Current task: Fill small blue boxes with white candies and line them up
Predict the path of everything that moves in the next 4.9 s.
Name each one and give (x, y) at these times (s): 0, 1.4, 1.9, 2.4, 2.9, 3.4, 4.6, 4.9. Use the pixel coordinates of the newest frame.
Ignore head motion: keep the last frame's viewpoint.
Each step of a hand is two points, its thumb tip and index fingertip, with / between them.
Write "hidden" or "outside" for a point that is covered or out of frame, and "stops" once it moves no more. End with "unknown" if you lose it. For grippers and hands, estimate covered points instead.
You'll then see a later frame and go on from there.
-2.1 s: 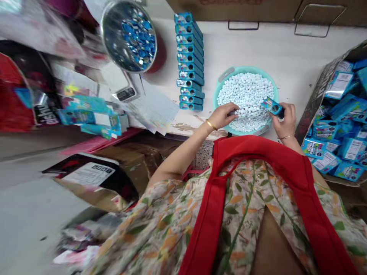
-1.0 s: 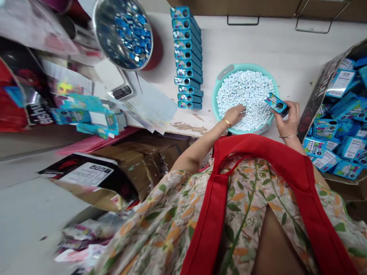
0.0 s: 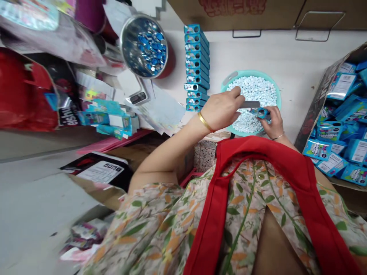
narrow metal scoop: (248, 105) (253, 113) (259, 97) (261, 100) (237, 111) (239, 117) (257, 112) (252, 102)
small blue candy box: (261, 113) (196, 113) stops
small blue candy box: hidden (320, 130) (282, 108) (297, 115) (284, 117) (287, 121) (263, 112) (270, 112)
left hand: (244, 112)/(246, 102) (255, 123)/(248, 122) (268, 110)/(266, 108) (265, 109)/(263, 113) (235, 118)/(236, 116) (233, 121)/(234, 120) (249, 114)/(249, 113) (239, 106)/(240, 107)
right hand: (258, 118)/(261, 110) (305, 144)/(324, 114) (291, 121)/(311, 95) (300, 112)/(309, 101) (281, 120)/(286, 108) (281, 125)/(292, 109) (263, 120)/(263, 110) (264, 120)/(264, 110)

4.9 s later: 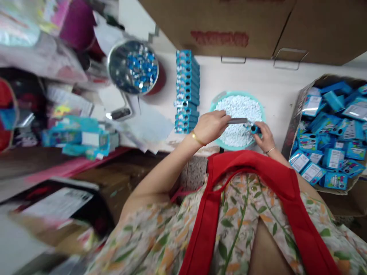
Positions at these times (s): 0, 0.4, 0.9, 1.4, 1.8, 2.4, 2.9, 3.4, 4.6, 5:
narrow metal scoop: (237, 121) (235, 124) (232, 127) (240, 133) (222, 124) (236, 128) (243, 129) (236, 127) (231, 116) (237, 126)
small blue candy box: (254, 128) (253, 125) (259, 127) (245, 131) (257, 127) (260, 127) (247, 128) (259, 124) (250, 127) (265, 124)
left hand: (226, 125)/(227, 126) (216, 123)/(225, 122) (226, 131)/(228, 126) (230, 132)/(233, 132) (216, 126)/(218, 125) (227, 132)/(229, 128) (235, 129)/(236, 132) (232, 131)/(235, 129) (221, 120)/(223, 119) (234, 130)/(238, 126)
right hand: (250, 136)/(249, 127) (248, 133)/(251, 122) (256, 131)/(259, 123) (246, 135)/(243, 127) (254, 132)/(258, 123) (257, 131)/(261, 123) (247, 134)/(246, 125) (256, 131)/(261, 122) (249, 133)/(251, 124) (262, 131)/(268, 122)

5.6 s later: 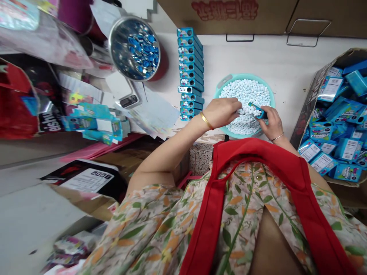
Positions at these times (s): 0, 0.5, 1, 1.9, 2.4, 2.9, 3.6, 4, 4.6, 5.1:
narrow metal scoop: (248, 112) (253, 108) (217, 42) (236, 104) (238, 120) (243, 117) (248, 112) (252, 109) (246, 109) (249, 111)
small blue candy box: (257, 112) (255, 114) (217, 47) (210, 42) stops
small blue candy box: hidden hidden hidden hidden (287, 144) (278, 139) (256, 118) (256, 115) (277, 113) (256, 111)
left hand: (237, 113)/(240, 111) (241, 117)/(245, 104) (211, 53)/(213, 49) (231, 109)/(231, 101) (236, 123)/(237, 122) (244, 119)/(245, 115) (239, 116)/(241, 112) (239, 110)/(242, 112) (242, 114)/(245, 109) (237, 113)/(240, 111)
right hand: (257, 119)/(258, 108) (253, 119)/(255, 110) (266, 98)/(268, 87) (359, 69)/outside (297, 150)/(289, 132) (286, 137)/(268, 125) (251, 125)/(257, 107) (246, 123)/(259, 105) (272, 119)/(281, 111) (257, 118)/(257, 109)

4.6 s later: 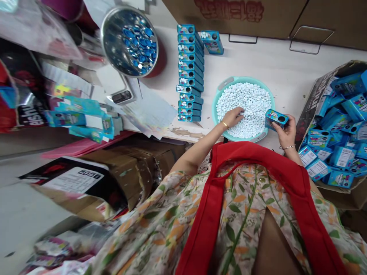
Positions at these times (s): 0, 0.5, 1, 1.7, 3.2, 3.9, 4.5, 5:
narrow metal scoop: (245, 112) (249, 116) (231, 108) (245, 115) (248, 115) (232, 107) (249, 119) (253, 118)
small blue candy box: (277, 118) (257, 116) (264, 114) (269, 114) (263, 114) (264, 114) (273, 114) (254, 117)
left hand: (242, 117)/(245, 112) (238, 118)/(240, 116) (222, 111)/(225, 110) (237, 119)/(239, 114) (238, 119)/(241, 114) (224, 112)/(226, 109) (239, 122)/(241, 117) (243, 118)/(244, 120)
right hand: (272, 124)/(281, 117) (257, 123)/(258, 114) (262, 121)/(266, 113) (267, 121)/(272, 112) (264, 122)/(266, 113) (262, 121)/(266, 112) (269, 120)/(275, 112) (256, 124)/(255, 114)

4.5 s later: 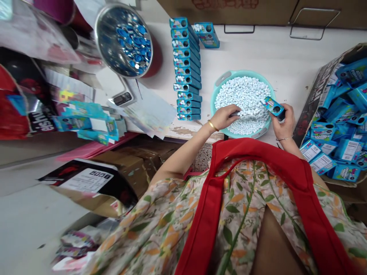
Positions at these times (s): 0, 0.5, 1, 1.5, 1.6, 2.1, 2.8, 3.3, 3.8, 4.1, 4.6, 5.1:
narrow metal scoop: (249, 114) (253, 113) (256, 111) (218, 52) (212, 52) (217, 51) (247, 114) (247, 111) (247, 107) (234, 107) (247, 111) (255, 110)
small blue candy box: (274, 108) (254, 112) (254, 115) (220, 58) (212, 61) (208, 41) stops
small blue candy box: hidden hidden hidden (352, 99) (351, 92) (302, 109) (283, 118) (260, 111) (258, 111) (267, 108) (273, 107) (257, 111)
left hand: (239, 117)/(241, 113) (242, 113)/(244, 116) (245, 116)/(248, 110) (214, 64)/(213, 54) (209, 65)/(208, 56) (212, 61)/(212, 53) (246, 116)/(248, 113) (237, 115)/(239, 111) (234, 109)/(237, 110) (229, 109)/(232, 110) (239, 115)/(239, 110) (245, 112)/(247, 115)
right hand: (270, 114)/(276, 106) (256, 119)/(255, 109) (253, 118)/(256, 106) (335, 101)/(365, 98) (347, 101)/(365, 94) (320, 92)/(300, 97) (286, 118)/(289, 113) (263, 118)/(262, 109) (260, 118)/(260, 109) (267, 116)/(271, 109) (271, 115)/(276, 106) (259, 118)/(257, 108)

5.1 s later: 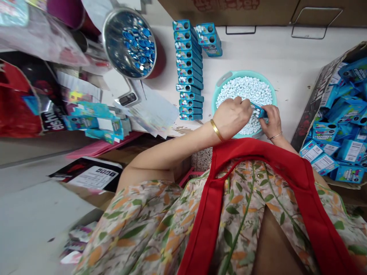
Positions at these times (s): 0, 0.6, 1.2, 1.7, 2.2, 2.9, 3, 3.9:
narrow metal scoop: (255, 110) (248, 113) (252, 110) (232, 101) (250, 111) (255, 108) (246, 102) (250, 112)
small blue candy box: (258, 111) (276, 104) (257, 110) (264, 107) (278, 105) (259, 111) stops
left hand: (246, 111)/(247, 114) (246, 116)/(250, 113) (240, 112)/(243, 111) (224, 102)/(227, 102) (243, 115)/(244, 111) (245, 111)/(247, 112) (233, 108)/(236, 105) (239, 116)/(241, 112)
right hand: (259, 118)/(258, 108) (273, 112)/(279, 104) (260, 118)/(259, 108) (265, 115)/(268, 106) (275, 113)/(281, 105) (260, 117)/(260, 109) (262, 117)/(264, 109) (263, 118)/(265, 108)

